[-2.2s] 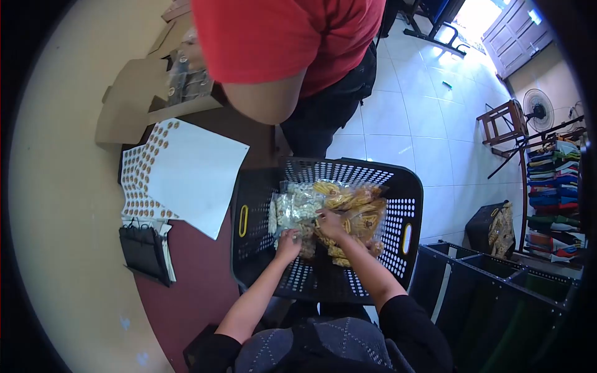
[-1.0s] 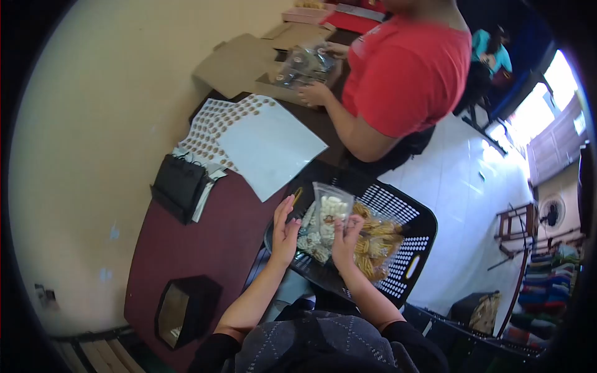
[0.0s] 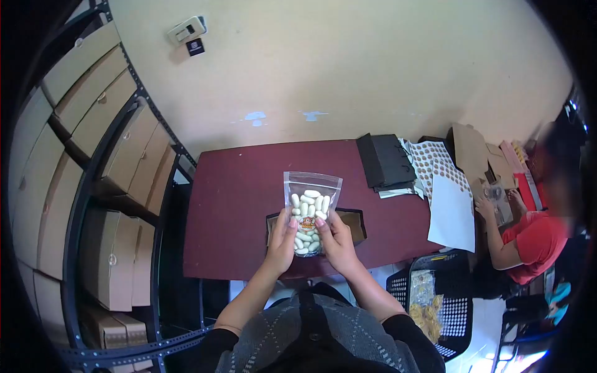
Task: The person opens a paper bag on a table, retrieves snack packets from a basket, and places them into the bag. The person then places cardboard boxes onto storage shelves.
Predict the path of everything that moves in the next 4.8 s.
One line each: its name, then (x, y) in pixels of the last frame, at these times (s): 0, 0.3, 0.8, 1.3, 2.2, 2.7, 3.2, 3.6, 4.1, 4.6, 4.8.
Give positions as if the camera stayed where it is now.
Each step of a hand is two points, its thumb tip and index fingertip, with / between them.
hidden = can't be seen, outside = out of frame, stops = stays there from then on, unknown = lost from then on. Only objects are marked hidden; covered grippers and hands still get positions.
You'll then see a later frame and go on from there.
clear packet of white snacks: (310, 213) (303, 209) (328, 199) (324, 195) (306, 223) (312, 185) (318, 201) (315, 201) (291, 234) stops
left hand: (297, 221)/(299, 206) (294, 214)/(297, 204) (315, 205)/(312, 199) (327, 212)/(318, 189) (288, 193)/(306, 197) (318, 205)/(313, 181) (307, 195)/(313, 191) (289, 191)/(295, 186) (276, 241)/(263, 221) (283, 244)/(267, 231) (283, 237)/(261, 218)
right hand: (320, 220)/(315, 210) (315, 214)/(312, 207) (322, 205)/(322, 194) (326, 189)/(324, 187) (324, 201)/(317, 203) (315, 196)/(317, 180) (323, 184)/(322, 187) (324, 190)/(321, 188) (296, 234)/(299, 232) (290, 245)/(298, 243) (295, 237)/(299, 235)

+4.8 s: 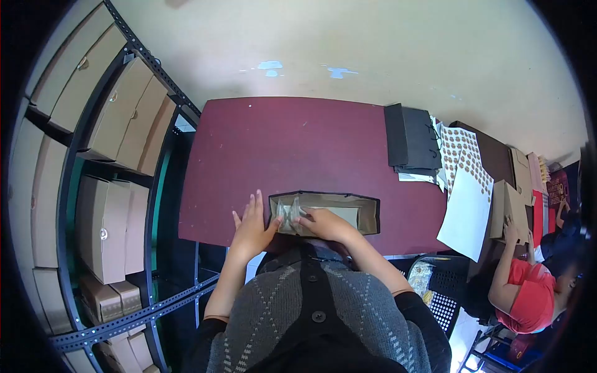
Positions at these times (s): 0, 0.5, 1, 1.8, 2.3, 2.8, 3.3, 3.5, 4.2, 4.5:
clear packet of white snacks: hidden hidden hidden (408, 295) (390, 280) (394, 293) (423, 292) (438, 281) (410, 232) (346, 214)
left hand: (281, 220)/(259, 193) (358, 259)/(369, 229) (395, 303)/(405, 299) (412, 286)/(412, 280) (391, 277)/(396, 262) (392, 273)/(396, 260) (424, 294)/(420, 285) (438, 283)/(434, 279) (402, 238)/(402, 226) (331, 219)/(333, 205)
right hand: (296, 220)/(301, 214) (367, 231)/(365, 218) (419, 320)/(419, 315) (397, 318)/(395, 316) (381, 285)/(387, 291) (400, 306)/(396, 305) (413, 308)/(411, 307) (388, 310)/(387, 308) (407, 249)/(407, 231) (349, 226)/(339, 218)

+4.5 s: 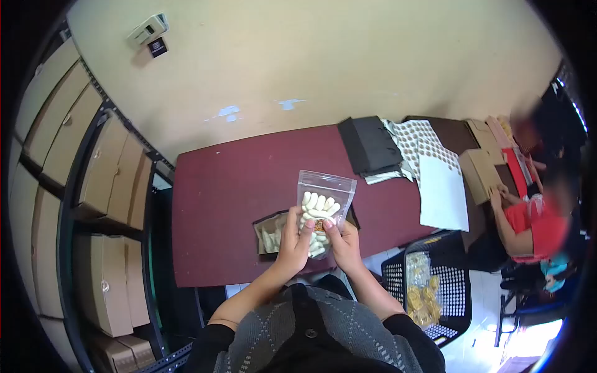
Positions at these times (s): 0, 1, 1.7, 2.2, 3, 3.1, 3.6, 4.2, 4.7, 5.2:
clear packet of white snacks: (321, 214) (310, 187) (324, 202) (321, 218) (313, 221) (315, 221) (286, 236) stops
left hand: (308, 219)/(308, 210) (306, 195)/(298, 184) (317, 218)/(314, 198) (310, 213)/(312, 209) (316, 231)/(313, 226) (316, 238)/(314, 229) (267, 236)/(259, 218) (271, 240)/(261, 219) (286, 243)/(284, 220) (355, 266)/(367, 249)
right hand: (327, 222)/(317, 219) (306, 194)/(304, 185) (338, 178)/(329, 180) (321, 206)/(314, 209) (319, 211)/(328, 189) (321, 215)/(329, 189) (293, 229)/(297, 225) (285, 235)/(296, 233) (319, 225)/(319, 220) (407, 254)/(407, 250)

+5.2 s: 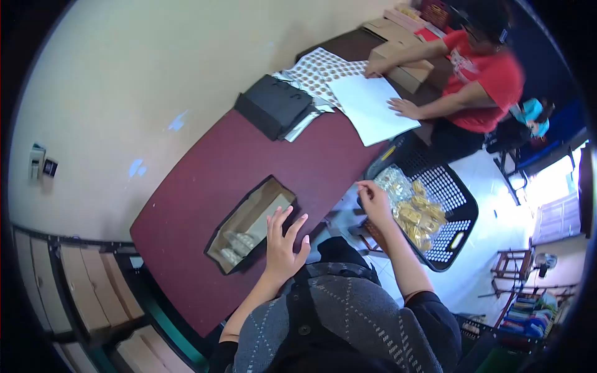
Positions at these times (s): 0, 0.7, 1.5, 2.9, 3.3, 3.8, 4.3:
clear packet of white snacks: hidden (408, 190) (393, 200) (199, 227) (167, 276) (162, 276) (156, 257)
left hand: (305, 239)/(304, 217) (395, 191)/(398, 185) (375, 202)/(372, 195) (222, 223)/(217, 208) (194, 264)/(190, 247) (179, 266)/(191, 253) (185, 249)/(182, 232)
right hand: (361, 189)/(359, 185) (396, 206)/(395, 208) (389, 217)/(389, 219) (234, 212)/(224, 201) (194, 263)/(189, 249) (194, 271)/(184, 241) (189, 244)/(183, 223)

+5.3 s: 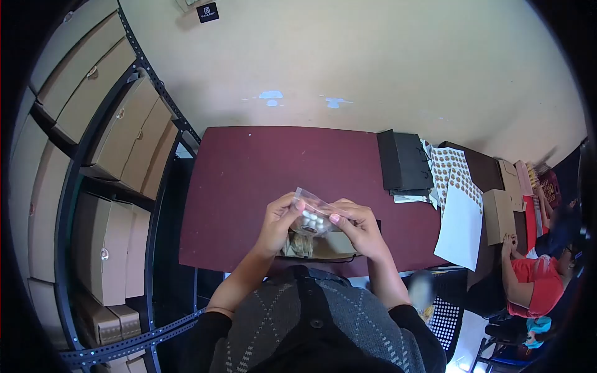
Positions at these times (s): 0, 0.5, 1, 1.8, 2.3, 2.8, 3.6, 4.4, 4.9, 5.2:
clear packet of white snacks: (312, 215) (326, 208) (316, 234) (338, 234) (323, 234) (311, 238) (308, 234) (308, 234) hidden hidden
left hand: (303, 203)/(314, 206) (328, 228)/(328, 199) (311, 219)/(319, 213) (317, 254)/(317, 246) (316, 257)/(313, 245) (304, 264)/(304, 252) (312, 251)/(317, 241) (407, 291)/(412, 288) (426, 306)/(428, 306) (399, 293)/(398, 287)
right hand: (331, 218)/(321, 210) (325, 221)/(331, 202) (330, 218)/(331, 215) (351, 231)/(352, 233) (328, 240)/(332, 239) (311, 243)/(317, 240) (334, 231)/(337, 242) (444, 304)/(442, 298) (413, 332)/(410, 330) (403, 311)/(403, 310)

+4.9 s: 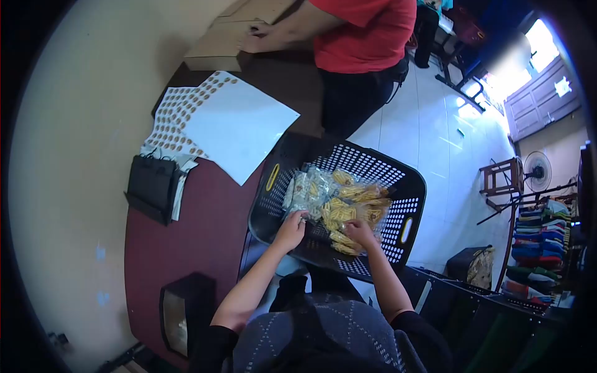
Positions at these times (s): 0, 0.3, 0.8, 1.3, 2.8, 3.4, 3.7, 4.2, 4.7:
clear packet of white snacks: hidden (307, 209) (304, 213) (305, 211) (163, 354) (149, 343) (150, 340) (154, 347) (158, 361)
left hand: (302, 220)/(306, 212) (295, 218)/(290, 213) (298, 219)/(288, 211) (311, 211)/(304, 211) (167, 364)/(163, 351) (149, 351)/(150, 342) (149, 349)/(149, 337) (150, 352)/(152, 340) (144, 357)/(147, 351)
right hand: (346, 224)/(344, 224) (321, 218)/(323, 213) (313, 220)/(316, 213) (305, 226)/(309, 222) (162, 356)/(161, 351) (149, 352)/(146, 344) (147, 346)/(146, 339) (142, 345)/(136, 335) (149, 354)/(147, 351)

